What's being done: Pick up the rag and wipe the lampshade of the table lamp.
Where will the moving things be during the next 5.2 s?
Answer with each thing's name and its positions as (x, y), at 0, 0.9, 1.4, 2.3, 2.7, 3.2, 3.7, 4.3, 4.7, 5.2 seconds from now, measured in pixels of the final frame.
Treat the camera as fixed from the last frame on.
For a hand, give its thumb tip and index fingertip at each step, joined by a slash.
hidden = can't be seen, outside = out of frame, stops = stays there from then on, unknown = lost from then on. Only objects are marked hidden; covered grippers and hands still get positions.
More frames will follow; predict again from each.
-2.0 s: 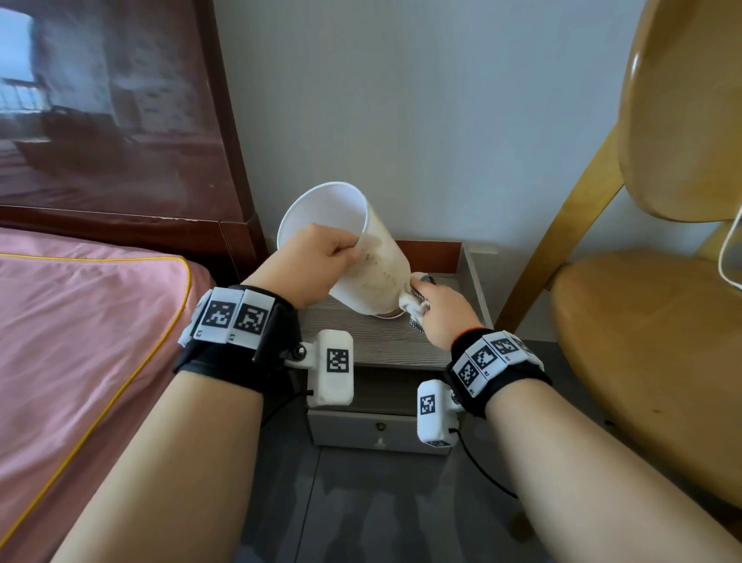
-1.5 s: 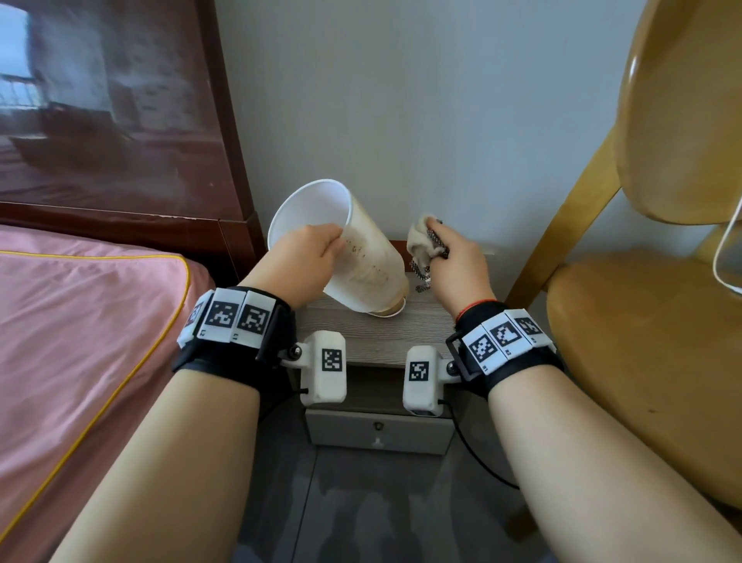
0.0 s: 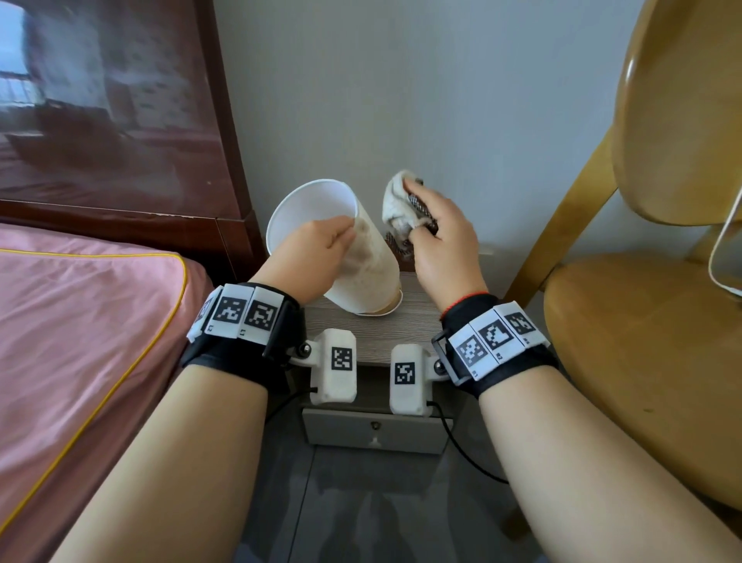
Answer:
cream rag with dark trim: (401, 210) (397, 252) (355, 223) (385, 195) (366, 215) (407, 299) (385, 233) (365, 279) (401, 285) (380, 226)
left hand: (350, 224)/(355, 243) (344, 225)/(347, 251) (332, 229)/(347, 236) (350, 225)/(364, 232) (350, 230)/(361, 249) (348, 229)/(359, 241) (343, 231)/(344, 250) (339, 231)/(345, 256) (347, 232)/(353, 254) (354, 236)/(355, 261)
right hand: (419, 229)/(406, 183) (410, 267)/(398, 233) (382, 264)/(354, 215) (415, 226)/(396, 171) (394, 253)/(368, 197) (419, 309)/(411, 300) (409, 254)/(386, 213) (375, 292)/(355, 275) (413, 287)/(399, 272) (397, 259)/(374, 211)

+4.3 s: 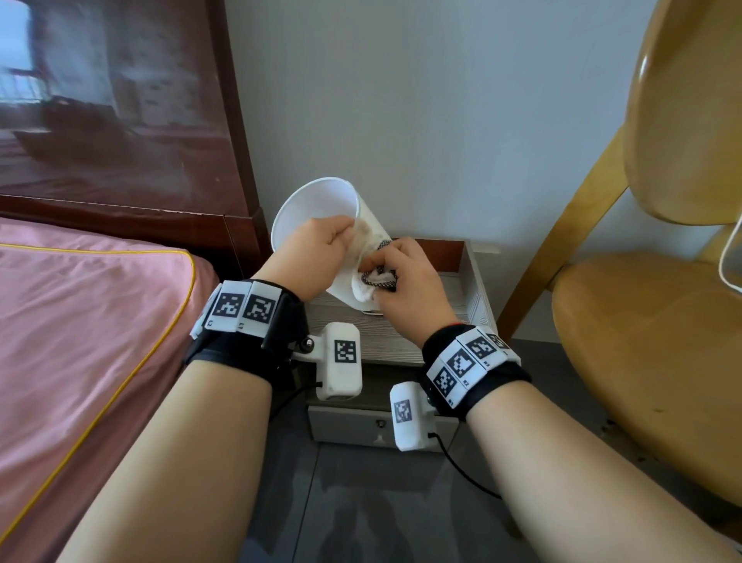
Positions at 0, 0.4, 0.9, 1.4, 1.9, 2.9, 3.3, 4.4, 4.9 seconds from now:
table lamp with white shade: (350, 254) (354, 255) (357, 256) (359, 253) (363, 255) (353, 259) (355, 260) (376, 263) (364, 265)
cream rag with dark trim: (373, 276) (409, 283) (389, 223) (412, 292) (418, 225) (415, 292) (421, 199) (429, 261) (390, 195)
left hand: (349, 228)/(354, 253) (356, 229)/(362, 252) (363, 233)/(365, 259) (361, 232)/(373, 250) (360, 239)/(370, 255) (353, 229)/(351, 243) (351, 229)/(367, 207) (353, 237)/(381, 229) (366, 217)/(347, 244)
right hand: (384, 290)/(364, 272) (421, 285)/(407, 270) (406, 257)/(384, 208) (421, 307)/(406, 300) (433, 246)/(418, 204) (425, 299)/(408, 285) (442, 224)/(429, 174) (443, 273)/(425, 241) (412, 232)/(390, 179)

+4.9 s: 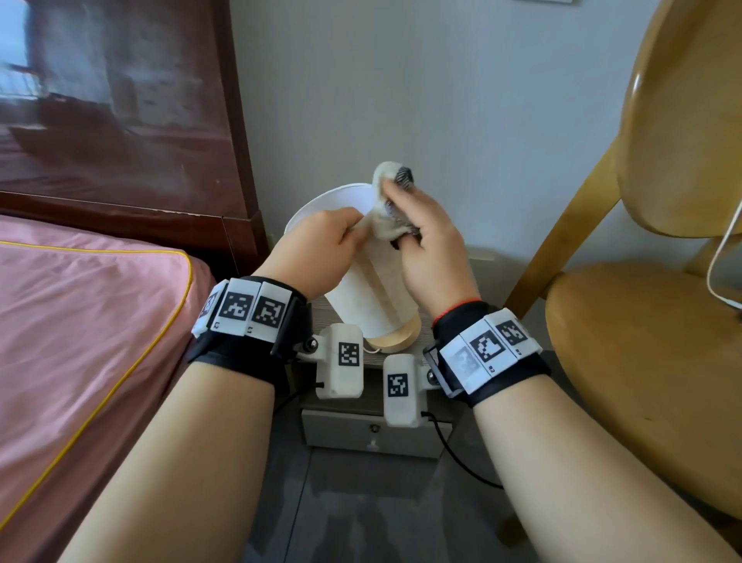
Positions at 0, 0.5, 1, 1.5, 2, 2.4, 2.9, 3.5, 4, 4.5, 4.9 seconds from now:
table lamp with white shade: (363, 269) (356, 267) (364, 260) (348, 264) (366, 267) (355, 267) (360, 268) (357, 270) (355, 270) (356, 260) (349, 262)
cream rag with dark trim: (390, 201) (417, 288) (418, 313) (408, 308) (393, 209) (414, 281) (415, 234) (391, 232) (417, 302) (413, 313) (413, 306)
left hand: (366, 222)/(347, 248) (346, 223)/(336, 241) (352, 226)/(366, 231) (340, 205)/(342, 207) (364, 219)/(375, 223) (341, 223)/(353, 225) (359, 220)/(339, 247) (359, 216)/(343, 245) (355, 206)/(359, 229) (358, 224)/(372, 226) (350, 218)/(345, 232)
right hand: (410, 238)/(390, 186) (431, 300)/(410, 276) (432, 315)/(413, 287) (420, 314)/(403, 307) (412, 237)/(400, 182) (430, 293)/(411, 267) (445, 252)/(421, 213) (403, 263)/(386, 225) (424, 311)/(415, 282) (422, 317)/(415, 285) (421, 302)/(411, 296)

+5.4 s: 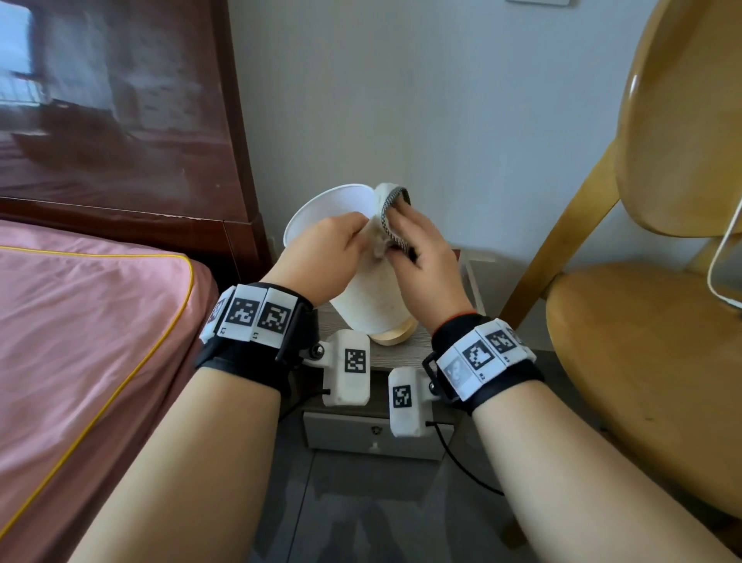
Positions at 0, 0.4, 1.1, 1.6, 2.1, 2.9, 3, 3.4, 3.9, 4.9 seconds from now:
table lamp with white shade: (362, 266) (358, 265) (363, 269) (355, 269) (343, 272) (363, 271) (361, 270) (366, 271) (373, 275) (377, 278)
cream rag with dark trim: (387, 216) (416, 290) (392, 227) (414, 284) (409, 294) (393, 219) (393, 226) (424, 295) (412, 221) (421, 224)
left hand: (365, 229)/(359, 252) (349, 229)/(354, 239) (349, 242)/(345, 258) (358, 213)/(354, 216) (343, 212)/(325, 238) (374, 228)/(355, 251) (371, 228)/(352, 251) (376, 238)/(359, 254) (378, 241)/(377, 253) (390, 250)/(384, 263)
right hand: (395, 250)/(385, 207) (420, 299)/(404, 281) (410, 251)/(388, 215) (420, 299)/(404, 276) (413, 296)/(397, 288) (406, 246)/(388, 204) (403, 261)/(385, 222) (434, 304)/(415, 280) (424, 239)/(407, 208) (426, 240)/(407, 207)

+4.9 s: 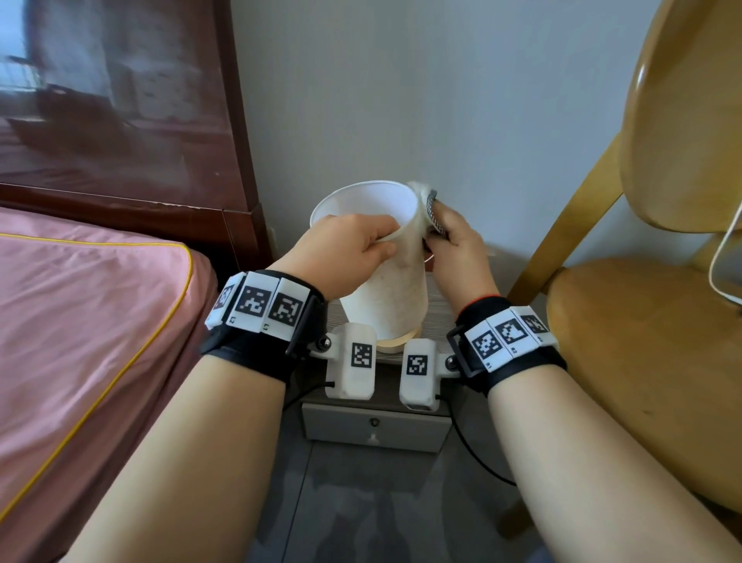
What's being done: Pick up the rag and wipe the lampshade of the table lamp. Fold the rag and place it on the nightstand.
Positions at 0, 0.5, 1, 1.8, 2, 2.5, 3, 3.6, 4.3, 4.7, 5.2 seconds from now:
table lamp with white shade: (378, 268) (382, 268) (372, 264) (365, 264) (366, 263) (370, 257) (375, 251) (362, 234) stops
cream rag with dark trim: (424, 214) (437, 304) (434, 298) (433, 334) (433, 334) (433, 334) (433, 334) (433, 334) (434, 322) (434, 342) (403, 328)
left hand: (392, 241)/(386, 253) (396, 236)/(391, 248) (386, 232)/(369, 249) (385, 227)/(365, 247) (386, 220)/(373, 251) (345, 200)/(331, 211) (349, 197)/(351, 215) (332, 201)/(330, 209) (340, 244)/(335, 269) (321, 283)/(320, 280) (392, 320)/(394, 291)
right hand: (428, 232)/(409, 198) (442, 301)/(424, 280) (445, 294)/(437, 277) (413, 301)/(408, 258) (383, 311)/(396, 246) (379, 302)/(399, 246) (381, 288)/(403, 244) (376, 277)/(388, 229) (445, 329)/(444, 304) (448, 314)/(446, 322) (428, 263)/(429, 280)

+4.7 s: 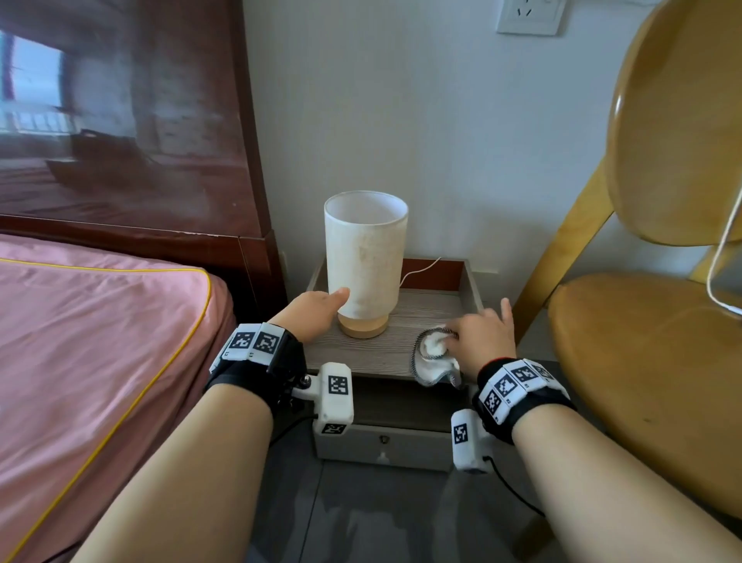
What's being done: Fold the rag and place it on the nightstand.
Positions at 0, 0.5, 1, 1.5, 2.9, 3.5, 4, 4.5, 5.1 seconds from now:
cream rag with dark trim: (435, 355) (401, 339) (429, 371) (390, 358) (395, 356) (398, 353) (396, 337) (394, 333) (402, 336)
left hand: (329, 302)/(328, 299) (395, 335)/(397, 308) (416, 343)/(421, 317) (372, 299)/(368, 299) (314, 324)/(330, 305) (319, 306)/(320, 311) (326, 321)/(326, 296) (321, 306)/(319, 308) (320, 287)/(317, 312)
right hand: (450, 329)/(448, 337) (427, 281)/(429, 297) (412, 291)/(421, 315) (399, 337)/(403, 336) (459, 325)/(451, 306) (470, 299)/(465, 300) (466, 315)/(467, 295) (467, 303)/(469, 312) (479, 284)/(484, 312)

